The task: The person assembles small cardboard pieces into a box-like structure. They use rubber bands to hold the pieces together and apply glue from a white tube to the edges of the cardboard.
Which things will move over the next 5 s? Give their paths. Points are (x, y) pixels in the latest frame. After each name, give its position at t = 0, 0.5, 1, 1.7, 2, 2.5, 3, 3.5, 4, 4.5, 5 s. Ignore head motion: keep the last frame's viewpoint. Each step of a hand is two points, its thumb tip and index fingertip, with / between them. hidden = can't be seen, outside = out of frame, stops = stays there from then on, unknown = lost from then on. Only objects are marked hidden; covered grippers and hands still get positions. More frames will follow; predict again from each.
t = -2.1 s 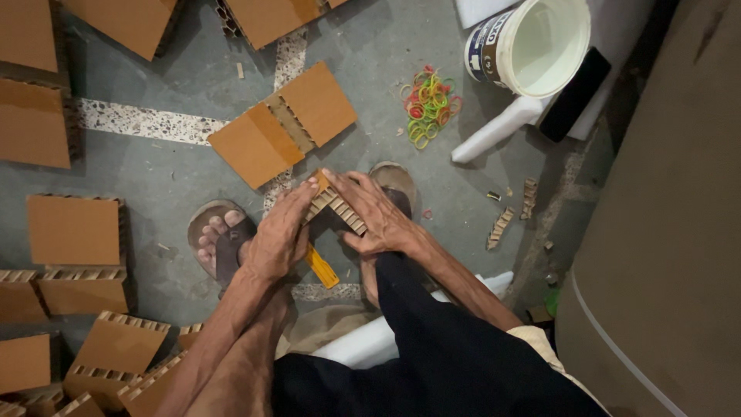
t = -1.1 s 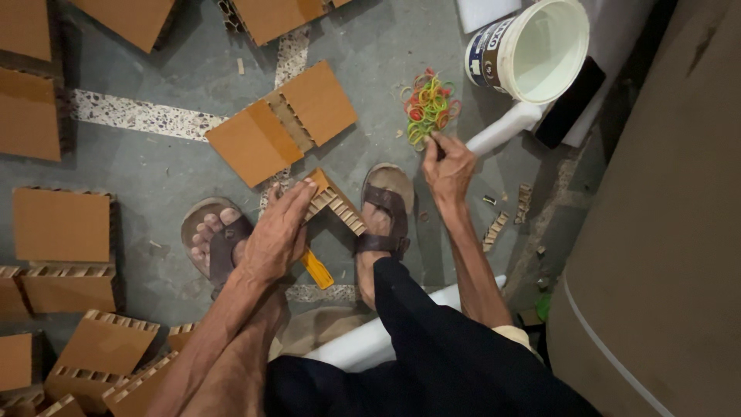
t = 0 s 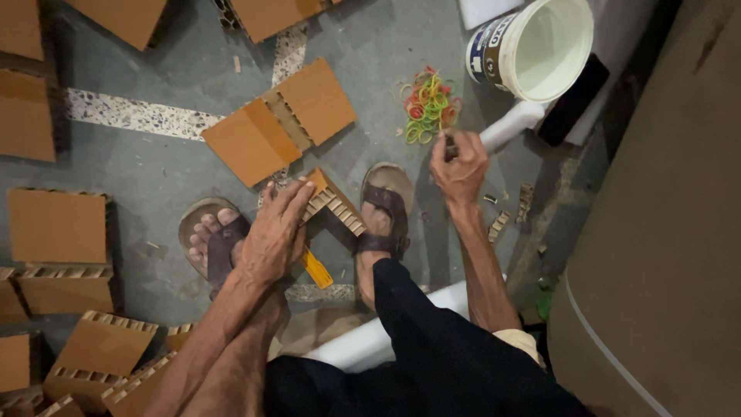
folded honeycomb cardboard piece: (328, 198) (306, 197) (306, 197) (306, 197) (306, 197) (297, 178) hidden hidden hidden hidden hidden
yellow rubber band: (442, 132) (396, 175) (332, 233) (311, 216) (312, 209) (311, 216) (251, 350) hidden hidden hidden hidden
left hand: (299, 227)/(308, 184) (325, 243)/(302, 185) (327, 241)/(325, 204) (244, 244)/(253, 185) (256, 234)/(269, 179) (266, 218)/(257, 189) unknown
right hand: (441, 136)/(443, 132) (390, 219)/(391, 221) (349, 231)/(350, 230) (379, 235)/(362, 182) (365, 226)/(345, 158) (345, 221)/(344, 178) (402, 311)/(397, 194) unknown

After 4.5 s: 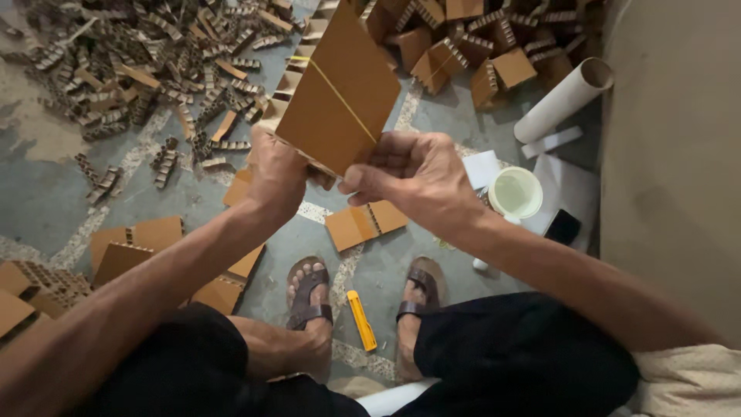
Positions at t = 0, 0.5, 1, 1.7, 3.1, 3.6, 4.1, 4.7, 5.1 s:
folded honeycomb cardboard piece: (333, 93) (326, 84) (315, 88) (341, 100) hidden hidden hidden hidden hidden
folded honeycomb cardboard piece: (365, 225) (365, 225) (365, 225) (365, 225) (365, 225) (369, 209) (360, 199) (347, 205) (355, 208)
yellow rubber band: (340, 97) (334, 88) (323, 94) (351, 107) hidden hidden hidden hidden hidden
left hand: (320, 124)/(331, 138) (314, 119)/(326, 137) (309, 131)/(313, 145) (306, 108)/(322, 90) (342, 227)/(330, 200) (351, 234)/(337, 211) (336, 207)/(344, 193) (339, 211)/(344, 189) (361, 220)/(346, 199)
right hand: (355, 175)/(348, 158) (355, 185)/(342, 155) (355, 179)/(337, 157) (389, 114)/(370, 127) (410, 207)/(421, 200) (388, 217)/(399, 195) (372, 232)/(376, 219) (373, 248)/(360, 221) (373, 235)/(358, 211)

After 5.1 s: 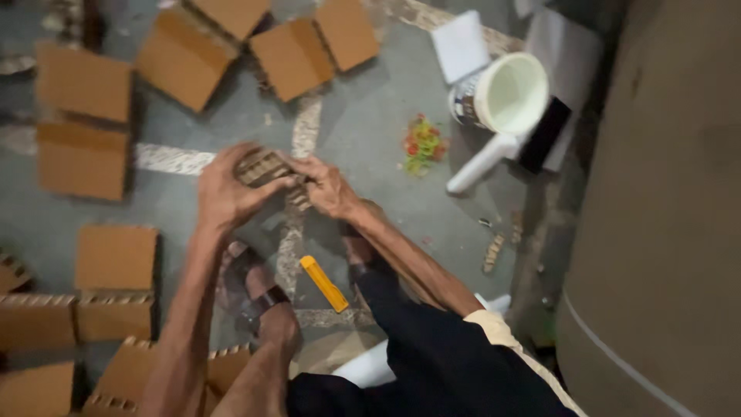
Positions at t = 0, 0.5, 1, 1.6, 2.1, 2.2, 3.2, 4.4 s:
folded honeycomb cardboard piece: (276, 171) (266, 165) (262, 171) (261, 170) (233, 182) (233, 182) (263, 185) (275, 198)
yellow rubber band: hidden hidden hidden (408, 173) (307, 227) (289, 230) hidden (281, 206)
left hand: (289, 182)/(257, 147) (282, 174)/(245, 151) (278, 181)/(242, 154) (283, 180)/(244, 151) (283, 233)/(259, 191) (288, 241)/(286, 212) (220, 217)/(230, 178) (260, 219)/(239, 206)
right hand: (312, 182)/(281, 154) (409, 172)/(415, 166) (413, 176)/(416, 174) (415, 178)/(413, 178) (317, 219)/(322, 220) (304, 223)/(309, 223) (312, 213)/(285, 161) (295, 202)/(303, 201)

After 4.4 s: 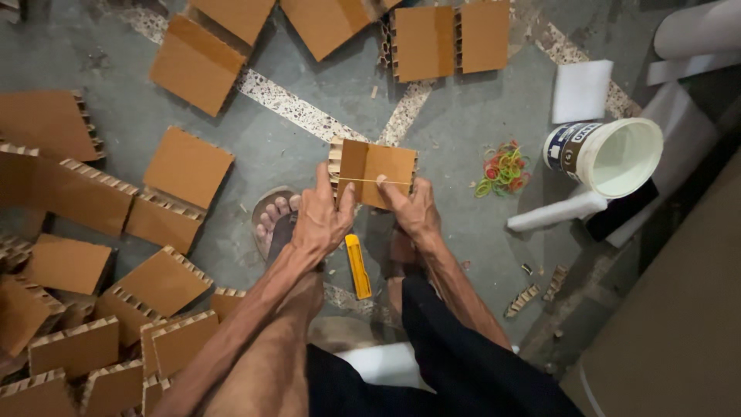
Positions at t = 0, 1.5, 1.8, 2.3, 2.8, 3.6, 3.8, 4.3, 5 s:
folded honeycomb cardboard piece: (213, 35) (342, 148) (353, 159) (353, 160) (356, 162) (353, 162) (351, 166) (351, 166) (362, 170)
yellow-green rubber band: hidden hidden hidden hidden hidden (471, 190) (414, 202) (351, 211) (363, 187)
left hand: (353, 186)/(337, 166) (321, 163)/(317, 144) (359, 177)/(335, 142) (367, 178)/(337, 145) (370, 179)/(341, 145) (368, 179)/(336, 126) (372, 197)/(332, 125) (296, 194)/(322, 166) (333, 169)/(326, 160)
right hand: (382, 182)/(386, 184) (353, 187)/(365, 154) (381, 174)/(372, 147) (398, 152)/(367, 134) (421, 178)/(414, 167) (474, 195)/(475, 197) (426, 207)/(428, 207) (398, 217)/(390, 196) (378, 200)/(382, 172)

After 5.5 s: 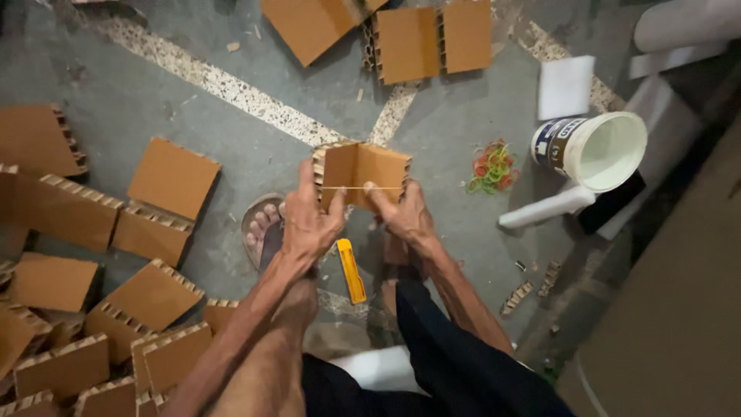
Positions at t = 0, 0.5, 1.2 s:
folded honeycomb cardboard piece: (321, 17) (321, 17) (335, 110)
left hand: (342, 187)/(324, 157) (312, 41)/outside (290, 119)/(290, 107)
right hand: (369, 184)/(381, 183) (630, 14)/outside (382, 141)/(386, 125)

